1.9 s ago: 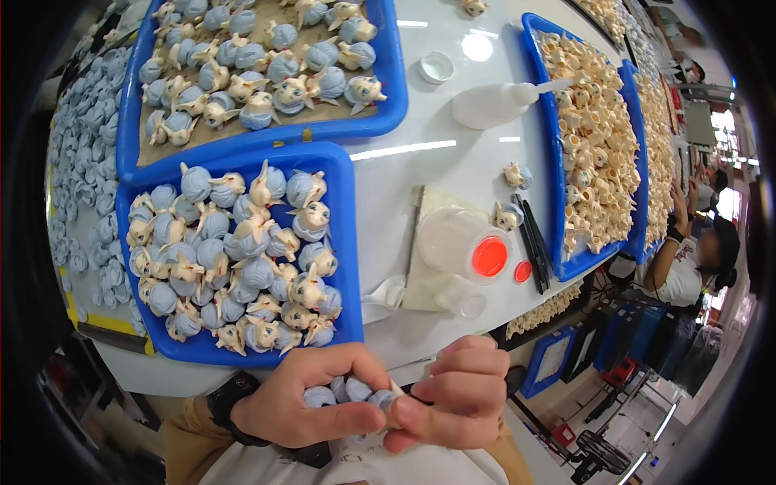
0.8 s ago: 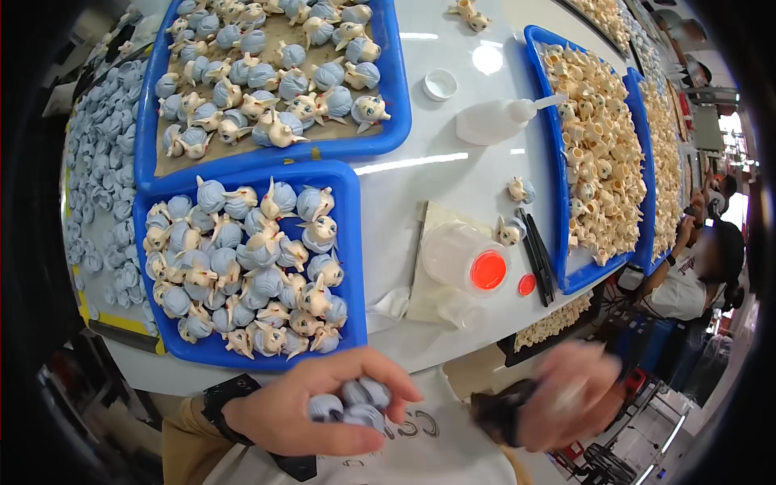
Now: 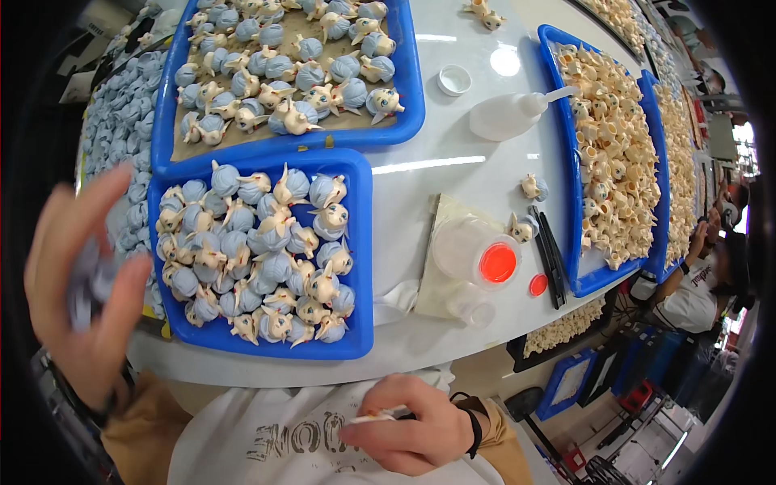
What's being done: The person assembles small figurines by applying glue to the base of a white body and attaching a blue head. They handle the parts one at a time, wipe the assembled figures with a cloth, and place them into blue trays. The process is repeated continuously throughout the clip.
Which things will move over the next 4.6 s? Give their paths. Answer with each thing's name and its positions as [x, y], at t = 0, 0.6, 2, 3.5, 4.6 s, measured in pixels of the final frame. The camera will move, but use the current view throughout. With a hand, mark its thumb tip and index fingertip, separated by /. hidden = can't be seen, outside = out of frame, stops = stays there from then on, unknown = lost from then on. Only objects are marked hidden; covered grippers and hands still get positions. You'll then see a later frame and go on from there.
cream figurine head with pointed ears: [373, 420] [371, 403] [360, 395] [357, 405] [355, 396]
bunch of blue hair pieces: [90, 281] [281, 106] [284, 93] [282, 90] [282, 102]
assembled blue-haired figurine head: [299, 116] [318, 114] stops
left hand: [143, 298]/[138, 205] [298, 123]/[323, 106] [292, 121]/[306, 92] [288, 108]/[308, 84] [288, 122]/[312, 95]
right hand: [369, 440]/[344, 430] [385, 418]/[365, 408] [372, 408]/[353, 392] [353, 429]/[359, 393] [348, 418]/[359, 382]

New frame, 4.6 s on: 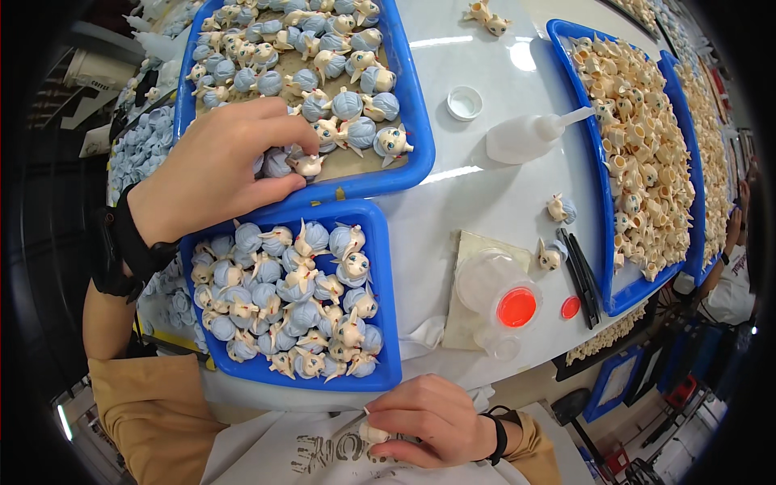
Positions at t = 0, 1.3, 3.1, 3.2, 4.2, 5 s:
bunch of blue hair pieces: [274, 160] [271, 160] [197, 258] [201, 220] [273, 162] [274, 162]
left hand: [285, 178]/[301, 148] [288, 176]/[301, 145] [244, 275]/[235, 231] [239, 232]/[236, 193] [288, 173]/[294, 147] [287, 175]/[293, 147]

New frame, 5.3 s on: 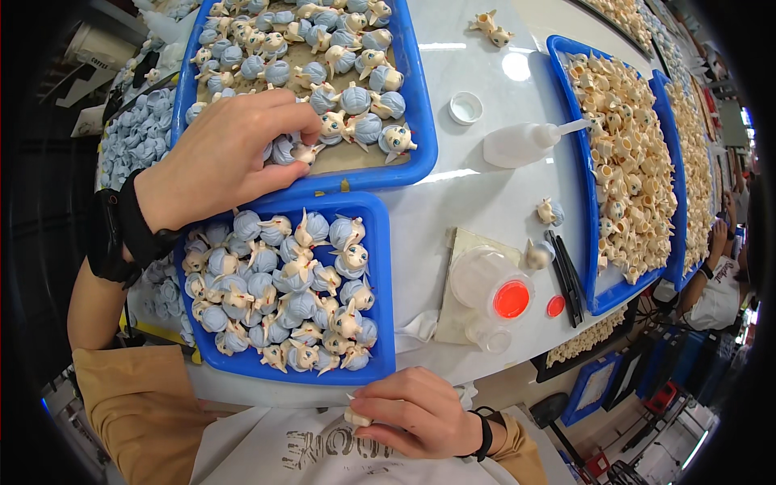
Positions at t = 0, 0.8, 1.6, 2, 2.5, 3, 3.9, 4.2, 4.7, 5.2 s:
cream figurine head with pointed ears: [358, 416] [357, 414] [358, 414] [361, 420] [361, 433] [425, 453] [510, 347] [508, 348] stops
bunch of blue hair pieces: [279, 149] [279, 149] [277, 150] [243, 141] [239, 158] [256, 155] [317, 409] [321, 412] [339, 433] [341, 425]
left hand: [291, 166]/[299, 137] [293, 164]/[300, 139] [290, 165]/[299, 133] [273, 170]/[282, 120] [250, 175]/[267, 128] [266, 184]/[270, 137] [242, 359]/[329, 433] [236, 360]/[345, 432] [326, 479]/[351, 447] [335, 448]/[395, 440]
right hand: [360, 430]/[361, 405] [359, 429]/[361, 405] [360, 428]/[362, 404] [365, 431]/[365, 406] [367, 447]/[366, 425] [429, 462]/[443, 436] [496, 357]/[520, 336] [495, 356]/[516, 339] [498, 356]/[520, 334] [496, 357]/[517, 331]

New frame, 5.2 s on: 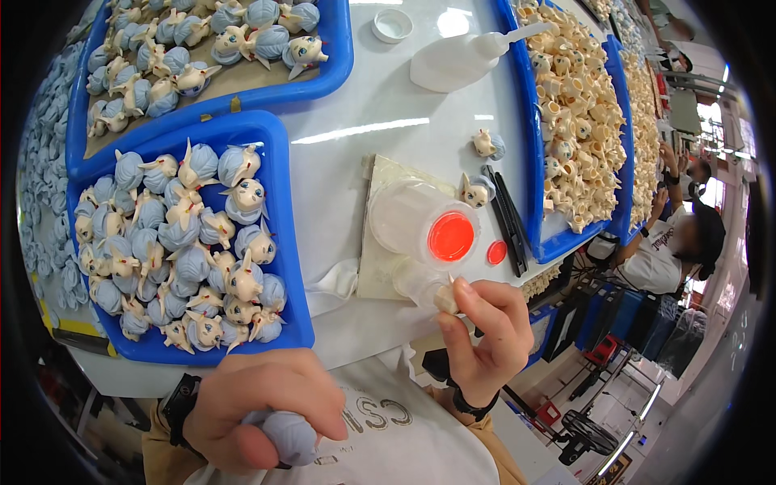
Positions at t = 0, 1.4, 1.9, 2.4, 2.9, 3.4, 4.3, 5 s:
cream figurine head with pointed ears: [446, 298] [478, 408] [403, 458] [447, 446] [399, 431] [388, 443] [325, 413] [327, 417]
blue figurine hair piece: [290, 436] [320, 395] [352, 394] [372, 434] [369, 434] [369, 445] [308, 415] [309, 403]
bunch of blue hair pieces: [258, 424] [295, 415] hidden hidden hidden hidden [223, 418] [230, 409]
left hand: [255, 461]/[333, 432] [262, 374]/[375, 392] [328, 382]/[375, 405] [362, 454]/[387, 438] [369, 461]/[382, 436] [364, 483]/[378, 444] [298, 445]/[289, 384] [279, 428]/[290, 381]
right hand: [437, 314]/[461, 282] [448, 431]/[485, 391] outside/[431, 428] [462, 478]/[465, 416] [394, 459]/[412, 419] [361, 477]/[370, 425] [319, 464]/[305, 395] [326, 411]/[342, 402]

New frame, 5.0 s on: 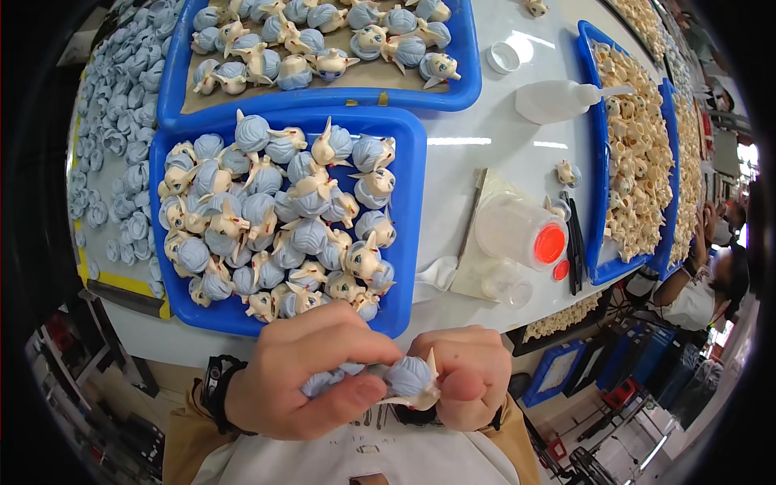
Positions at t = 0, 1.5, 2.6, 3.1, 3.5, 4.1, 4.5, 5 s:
cream figurine head with pointed ears: [423, 390] [311, 417] [424, 376] [428, 375] [424, 382] [435, 400] [435, 389] [430, 387]
blue figurine hair piece: [407, 377] [292, 391] [404, 386] [405, 388] [397, 386] [408, 405] [408, 392] [406, 401]
bunch of blue hair pieces: [327, 380] [268, 374] [345, 372] [345, 372] [338, 369] [343, 383] [348, 370] [343, 382]
white wiping cloth: [435, 275] [435, 275] [448, 395] [448, 416] [487, 398] [490, 377] [500, 407] [446, 412]
left hand: [391, 396]/[388, 357] [292, 423]/[310, 342] [400, 418]/[404, 358] [401, 418]/[401, 352] [389, 425]/[394, 351] [399, 442]/[410, 368] [386, 423]/[406, 361] [392, 441]/[414, 370]
right hand: [428, 383]/[425, 383] [495, 350]/[503, 321] [421, 404]/[428, 408] [446, 438]/[478, 426] [484, 398]/[491, 398] [482, 385]/[477, 384] [463, 422]/[519, 402] [417, 406]/[433, 421]

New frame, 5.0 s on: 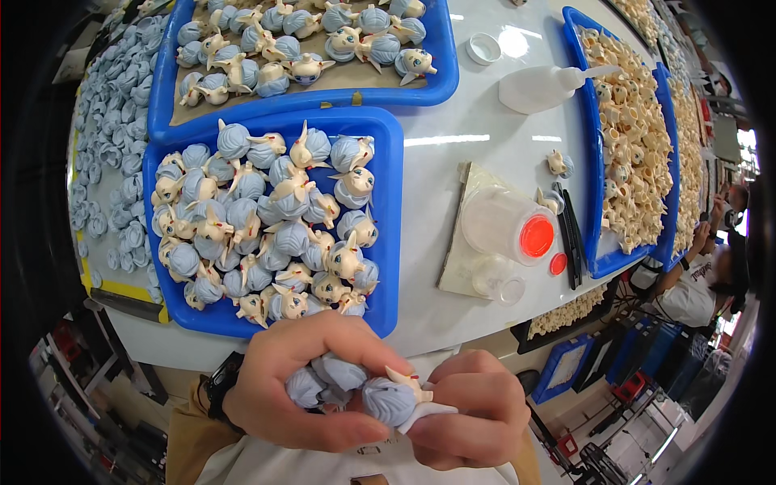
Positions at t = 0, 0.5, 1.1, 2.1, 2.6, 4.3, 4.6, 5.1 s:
cream figurine head with pointed ears: [412, 388] [407, 379] [401, 373] [409, 369] [412, 369] [401, 361] [401, 352] [374, 413]
blue figurine hair piece: [388, 401] [386, 395] [379, 386] [385, 382] [389, 380] [381, 378] [380, 367] [342, 430]
bunch of blue hair pieces: [324, 381] [325, 372] [319, 369] [327, 363] [329, 362] [321, 359] [319, 358] [279, 407]
white wiping cloth: [427, 413] [430, 423] [440, 409] [425, 405] [423, 398] [423, 368] [417, 347] [401, 360]
left hand: [375, 442]/[395, 370] [374, 439]/[383, 363] [374, 424]/[381, 351] [370, 425]/[384, 348] [373, 421]/[384, 346] [376, 424]/[375, 344] [380, 411]/[369, 329] [346, 459]/[327, 360]
right hand: [404, 407]/[417, 423] [426, 423]/[432, 423] [421, 405]/[432, 403] [412, 400]/[428, 409] [399, 396]/[415, 400] [402, 409]/[486, 438] [402, 396]/[487, 442] [403, 395]/[481, 430]

